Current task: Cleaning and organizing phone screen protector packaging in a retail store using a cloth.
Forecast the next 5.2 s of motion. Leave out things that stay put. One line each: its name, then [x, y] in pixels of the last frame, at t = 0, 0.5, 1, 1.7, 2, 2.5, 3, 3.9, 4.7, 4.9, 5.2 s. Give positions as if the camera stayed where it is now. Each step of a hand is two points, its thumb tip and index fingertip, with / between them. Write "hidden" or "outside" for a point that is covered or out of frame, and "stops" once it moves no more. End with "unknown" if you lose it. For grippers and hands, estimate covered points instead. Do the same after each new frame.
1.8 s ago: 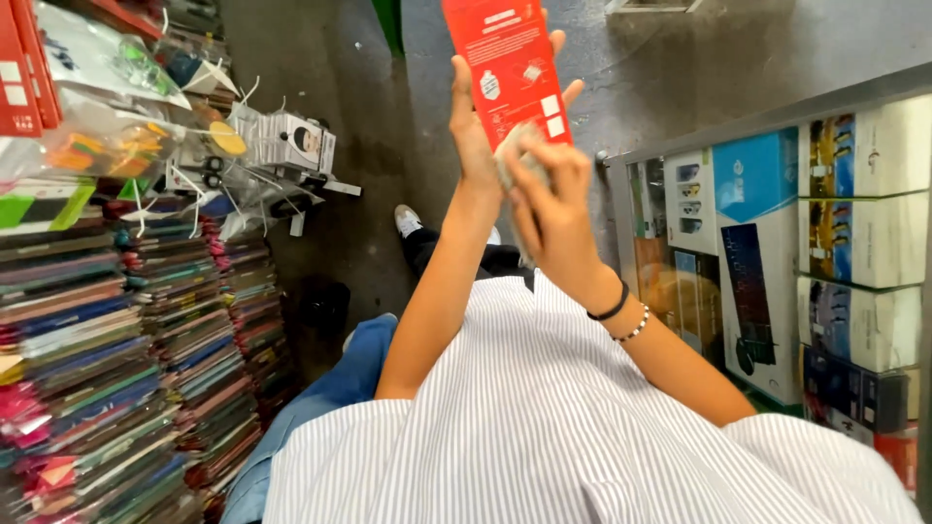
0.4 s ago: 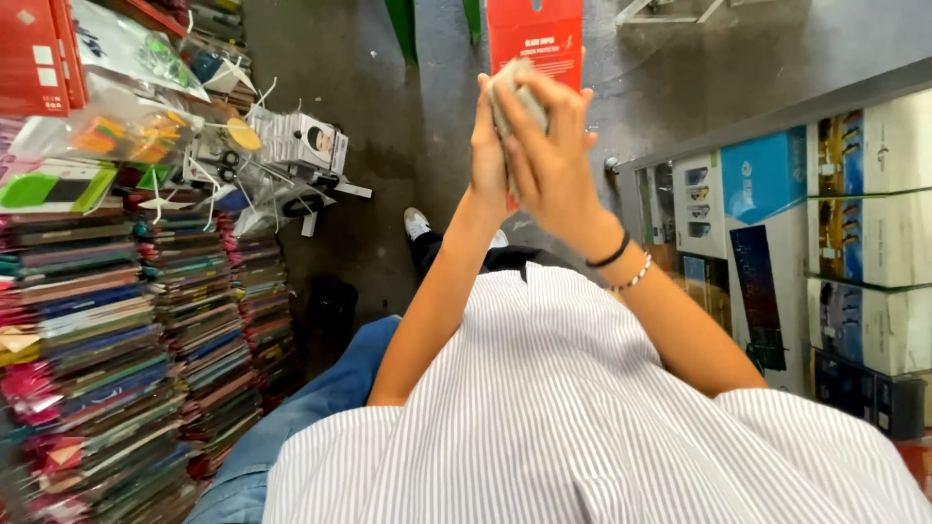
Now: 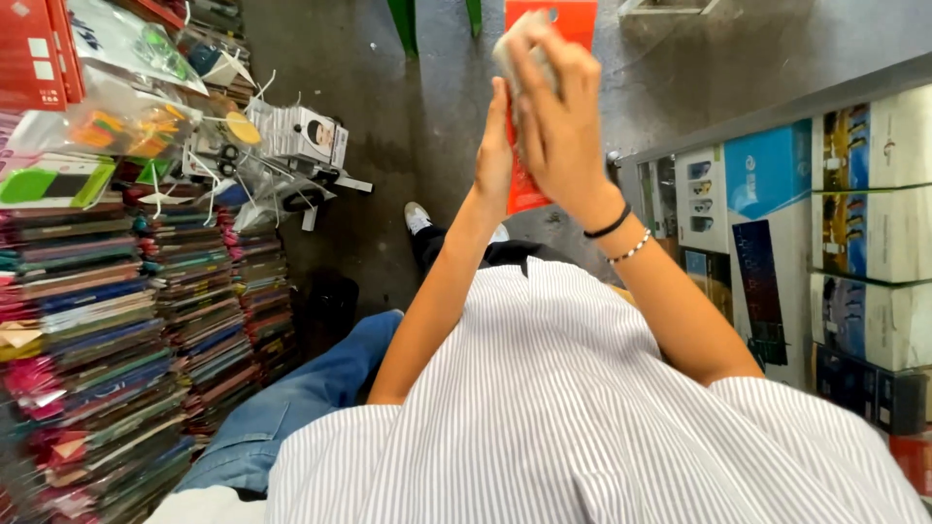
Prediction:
red screen protector package: [550, 95] [532, 109] [509, 100] [468, 93] [497, 103] [471, 76] [426, 45] outside hidden hidden hidden
off-white cleaning cloth: [521, 55] [555, 43] [537, 42] [509, 140] [510, 15] [452, 119] [455, 52] outside hidden hidden hidden
left hand: [496, 91]/[552, 69] [492, 91]/[544, 78] [460, 84]/[526, 60] [410, 87]/[492, 55] [454, 92]/[514, 67] [406, 93]/[488, 59] [369, 51]/[441, 4] outside unknown
right hand: [522, 105]/[511, 51] [551, 45]/outside [534, 53]/outside [508, 161]/[502, 113] [504, 60]/[498, 4] [464, 159]/[446, 110] [460, 84]/[453, 25] outside unknown

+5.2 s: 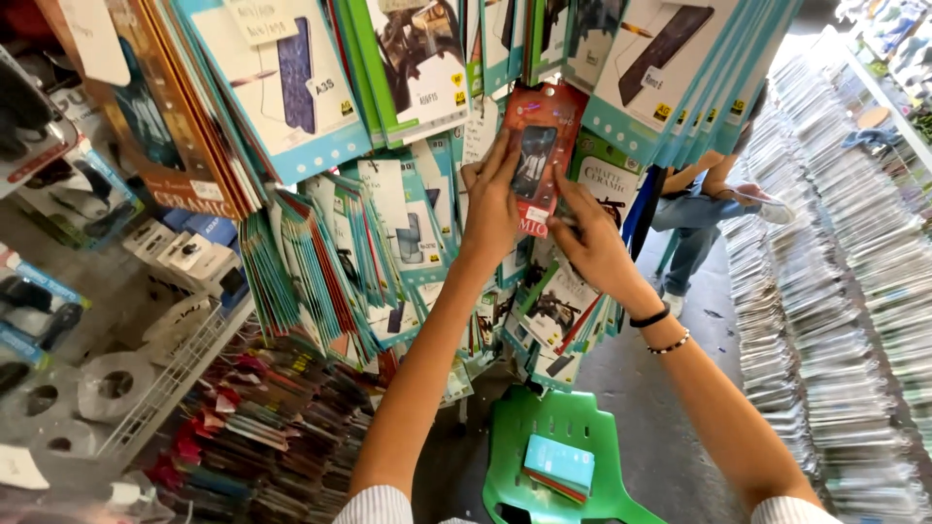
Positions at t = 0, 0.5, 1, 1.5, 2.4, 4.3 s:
red screen protector package: [539, 154] [542, 140] [544, 141] [549, 157] [558, 168] hidden
bunch of green and teal Matte Ceramic packages: [604, 192] [604, 192] [604, 192] [604, 192] [604, 192] [593, 250]
left hand: [504, 193]/[517, 145] [511, 167]/[522, 121] [510, 167]/[523, 124] [517, 189]/[529, 149] [515, 276]/[522, 252] unknown
right hand: [551, 222]/[557, 166] [551, 198]/[561, 143] [552, 198]/[560, 147] [564, 218]/[566, 167] [550, 269]/[551, 218] [667, 220]/[661, 221]

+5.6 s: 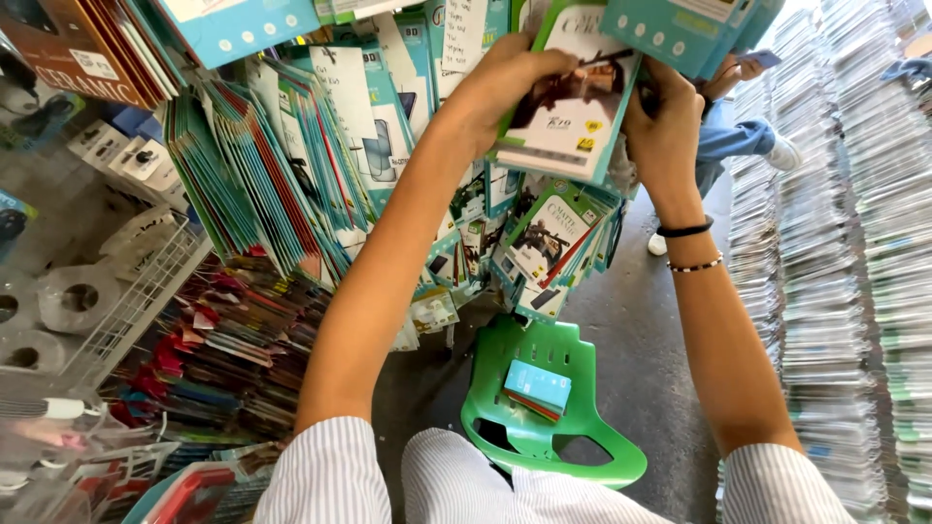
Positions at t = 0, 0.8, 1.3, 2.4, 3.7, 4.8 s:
off-white cleaning cloth: [623, 163] [635, 196] [655, 183] hidden [594, 378] [523, 445]
bunch of green and teal Matte Ceramic packages: [571, 95] [603, 126] [585, 129] [595, 90] hidden hidden
light blue screen protector package: [537, 384] [537, 384] [537, 384] [537, 384] [536, 365] [528, 387]
left hand: [568, 57]/[568, 58] [587, 116]/[586, 77] [565, 119]/[573, 87] [571, 71]/[585, 63] [503, 420]/[495, 393] [488, 407]/[488, 392]
right hand: [624, 79]/[636, 53] [637, 135]/[659, 108] [660, 124]/[671, 101] [629, 87]/[643, 75] [561, 384]/[561, 380] [508, 425]/[509, 408]

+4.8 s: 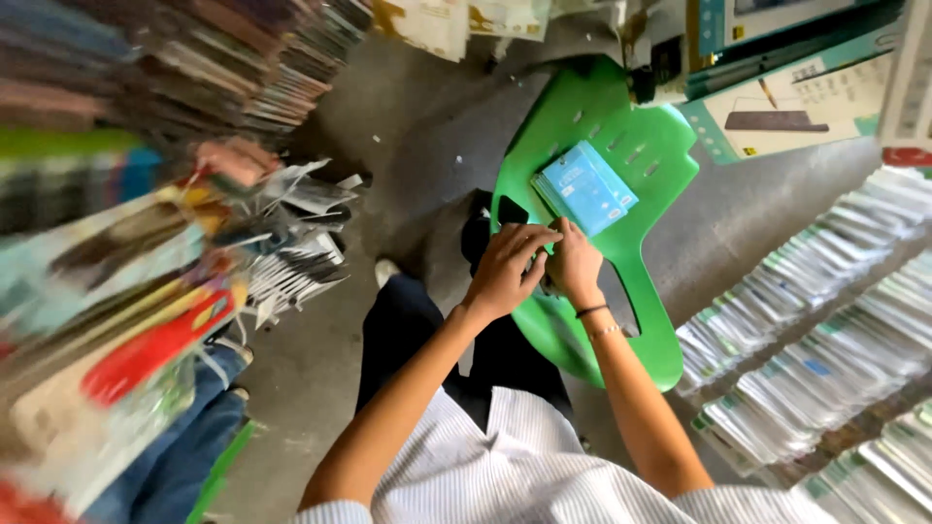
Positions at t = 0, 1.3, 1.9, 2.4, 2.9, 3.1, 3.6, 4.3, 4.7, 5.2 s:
off-white cleaning cloth: [550, 279] outside outside outside outside outside outside outside outside outside
left hand: [544, 259]/[555, 240] outside outside outside outside outside outside outside outside outside
right hand: [544, 247]/[555, 228] outside outside outside outside outside outside outside outside outside

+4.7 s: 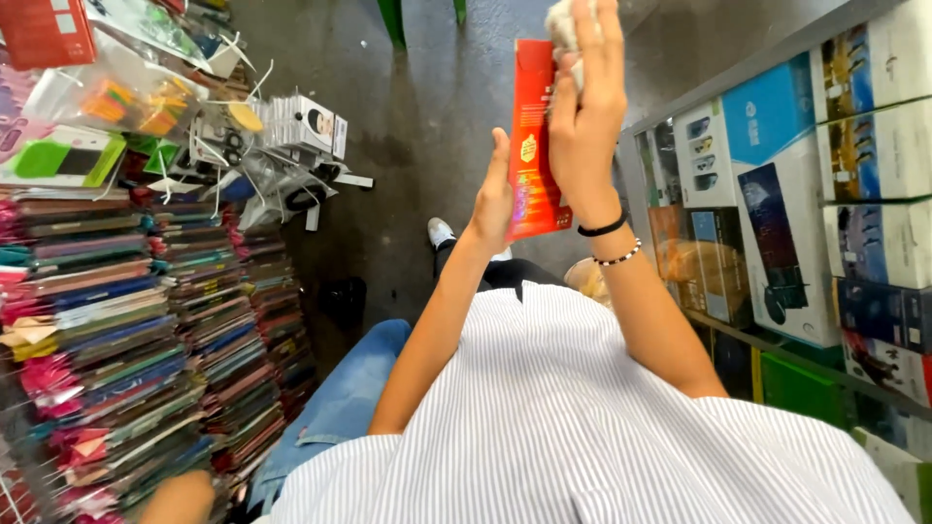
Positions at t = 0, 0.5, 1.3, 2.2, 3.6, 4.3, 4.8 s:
off-white cleaning cloth: [565, 32] [582, 62] [543, 167] [505, 152] [497, 149] [482, 202] [514, 176]
red screen protector package: [536, 138] [552, 120] [551, 84] [535, 91] [463, 97] [436, 135] [451, 123]
left hand: [493, 131]/[550, 117] [507, 110]/[572, 98] [497, 93]/[570, 66] [479, 107]/[552, 77] [413, 112]/[490, 89] [390, 153]/[465, 114] [402, 136]/[478, 97]
right hand: [564, 76]/[571, 11] [577, 107]/[597, 46] [562, 188]/[570, 136] [523, 152]/[511, 93] [505, 162]/[492, 113] [491, 211]/[473, 177] [515, 184]/[510, 142]

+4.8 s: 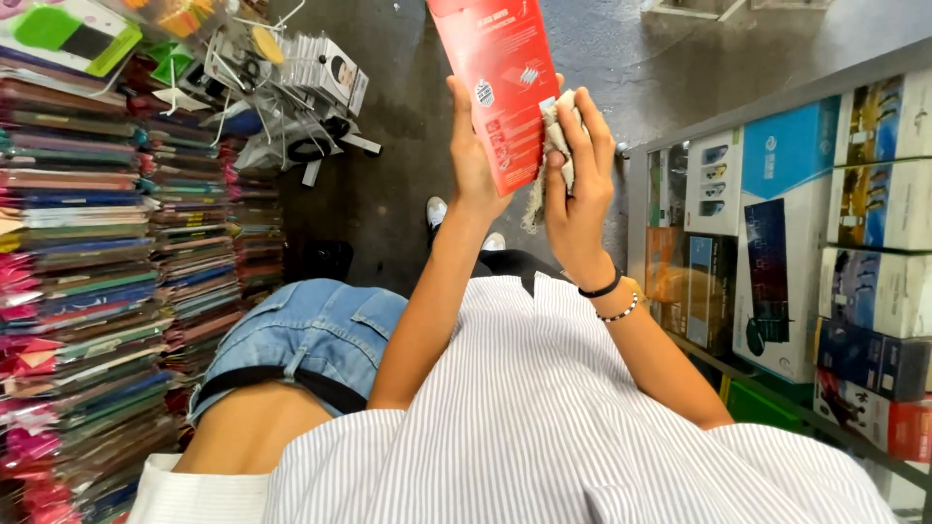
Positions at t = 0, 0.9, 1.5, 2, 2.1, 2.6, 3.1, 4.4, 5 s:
off-white cleaning cloth: [555, 146] [590, 188] [581, 138] [554, 142] [590, 114] [590, 140] [590, 119] [628, 17] outside
red screen protector package: [498, 80] [520, 89] [570, 62] [574, 47] [572, 51] [603, 49] [607, 28] outside outside
left hand: [447, 82]/[530, 60] [530, 85]/[486, 52] [537, 64]/[593, 10] [528, 37]/outside [526, 30]/outside [552, 26]/outside outside outside outside
right hand: [553, 154]/[559, 108] [585, 163]/[591, 138] [574, 160]/[580, 107] [567, 160]/[570, 102] [581, 149]/[585, 89] [585, 170]/[597, 116] [583, 148]/[596, 95] [618, 32]/outside outside

